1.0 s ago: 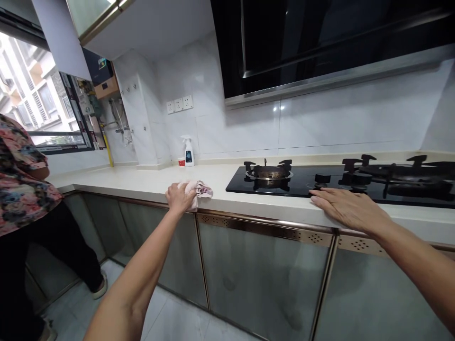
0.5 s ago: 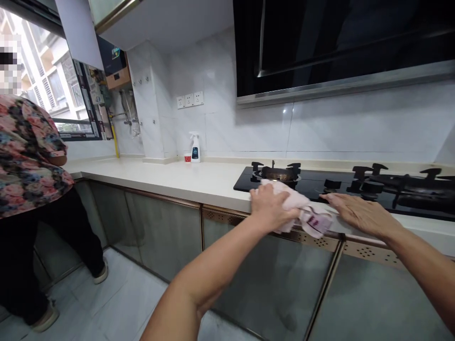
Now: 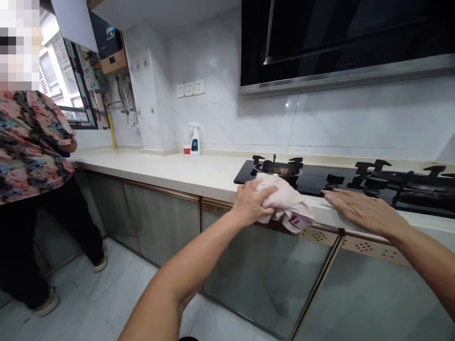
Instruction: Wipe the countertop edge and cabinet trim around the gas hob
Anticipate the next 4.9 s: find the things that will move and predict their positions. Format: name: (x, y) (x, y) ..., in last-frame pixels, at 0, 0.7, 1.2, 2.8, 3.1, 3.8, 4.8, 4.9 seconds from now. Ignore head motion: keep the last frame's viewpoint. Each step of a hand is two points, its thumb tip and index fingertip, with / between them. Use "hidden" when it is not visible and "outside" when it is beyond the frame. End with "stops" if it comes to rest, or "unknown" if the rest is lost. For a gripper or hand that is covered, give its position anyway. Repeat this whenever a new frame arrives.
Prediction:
pale pink cloth: (283, 201) (209, 187) (313, 206) (224, 194) (207, 191) (328, 213) (206, 192) (209, 192)
left hand: (272, 211)/(274, 189) (207, 187)/(203, 173) (316, 209)/(301, 191) (215, 200)/(218, 175) (199, 197)/(202, 173) (317, 220)/(324, 193) (203, 197)/(202, 174) (206, 197)/(205, 175)
right hand: (334, 203)/(321, 196) (324, 196)/(319, 191) unknown

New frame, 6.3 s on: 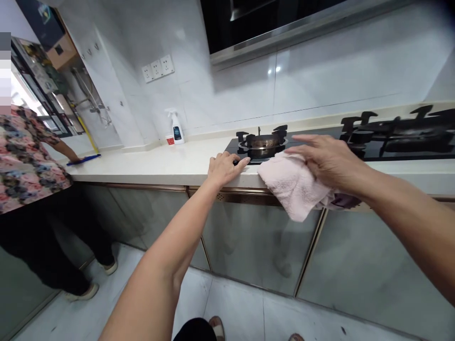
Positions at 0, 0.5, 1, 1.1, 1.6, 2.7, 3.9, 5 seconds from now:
pale pink cloth: (297, 186) (308, 186) outside outside (290, 179) outside (273, 177) (443, 174)
left hand: (249, 159)/(241, 162) (244, 157)/(236, 160) (246, 156)/(238, 159) (247, 157)/(238, 159) (245, 157)/(238, 159) (244, 156)/(237, 157) (235, 155)/(236, 159) (240, 156)/(237, 158)
right hand: (296, 160)/(282, 155) (287, 179)/(290, 161) outside outside (255, 187)/(261, 164) outside (254, 185)/(247, 165) (391, 139)/(412, 141)

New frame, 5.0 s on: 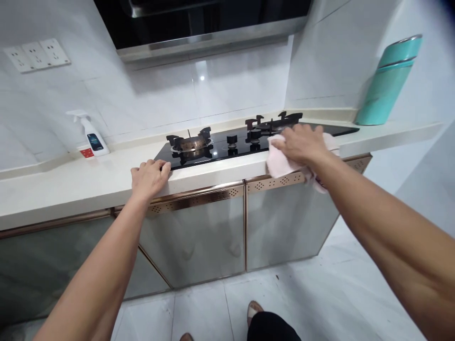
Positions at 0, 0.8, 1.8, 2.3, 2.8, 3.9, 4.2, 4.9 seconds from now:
pale pink cloth: (295, 157) (202, 180) (280, 161) (203, 176) (210, 175) (125, 199) (185, 185) (207, 181)
left hand: (167, 164)/(167, 167) (164, 165)/(167, 168) (168, 164)/(167, 167) (167, 162)/(167, 169) (199, 166)/(192, 157) (122, 193)/(109, 181) (189, 184)/(174, 169) (208, 193)/(200, 168)
right hand: (268, 137)/(279, 138) (182, 181)/(186, 167) (257, 148)/(267, 146) (175, 167)/(182, 163) (225, 147)/(225, 158) (232, 160)/(231, 153) (233, 160)/(231, 153) (239, 157)/(237, 155)

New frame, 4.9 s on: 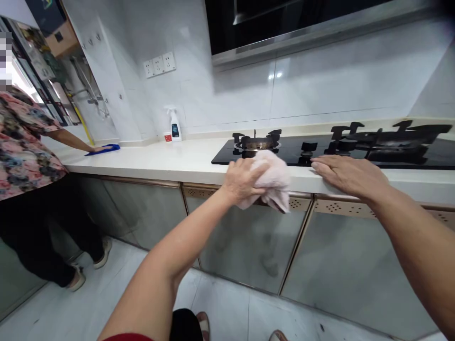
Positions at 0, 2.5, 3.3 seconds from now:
pale pink cloth: (269, 180) (297, 205) (307, 209)
left hand: (267, 193)/(265, 166) (228, 221)/(225, 204) (226, 222)/(223, 208)
right hand: (315, 164)/(313, 162) (258, 207)/(268, 188) (304, 211)/(321, 199)

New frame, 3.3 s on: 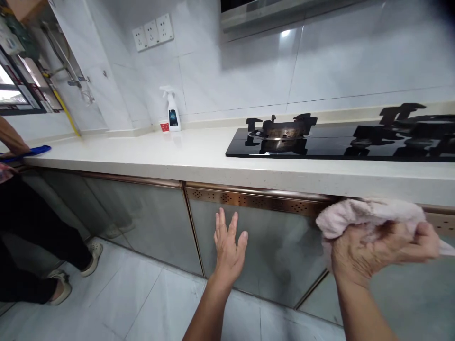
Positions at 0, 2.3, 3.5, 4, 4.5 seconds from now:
pale pink cloth: (366, 222) hidden (249, 224) (247, 221) (197, 197)
left hand: (242, 233)/(237, 214) (237, 229)/(231, 215) (241, 240)/(232, 226) (259, 226)/(228, 213) (208, 196)/(177, 190)

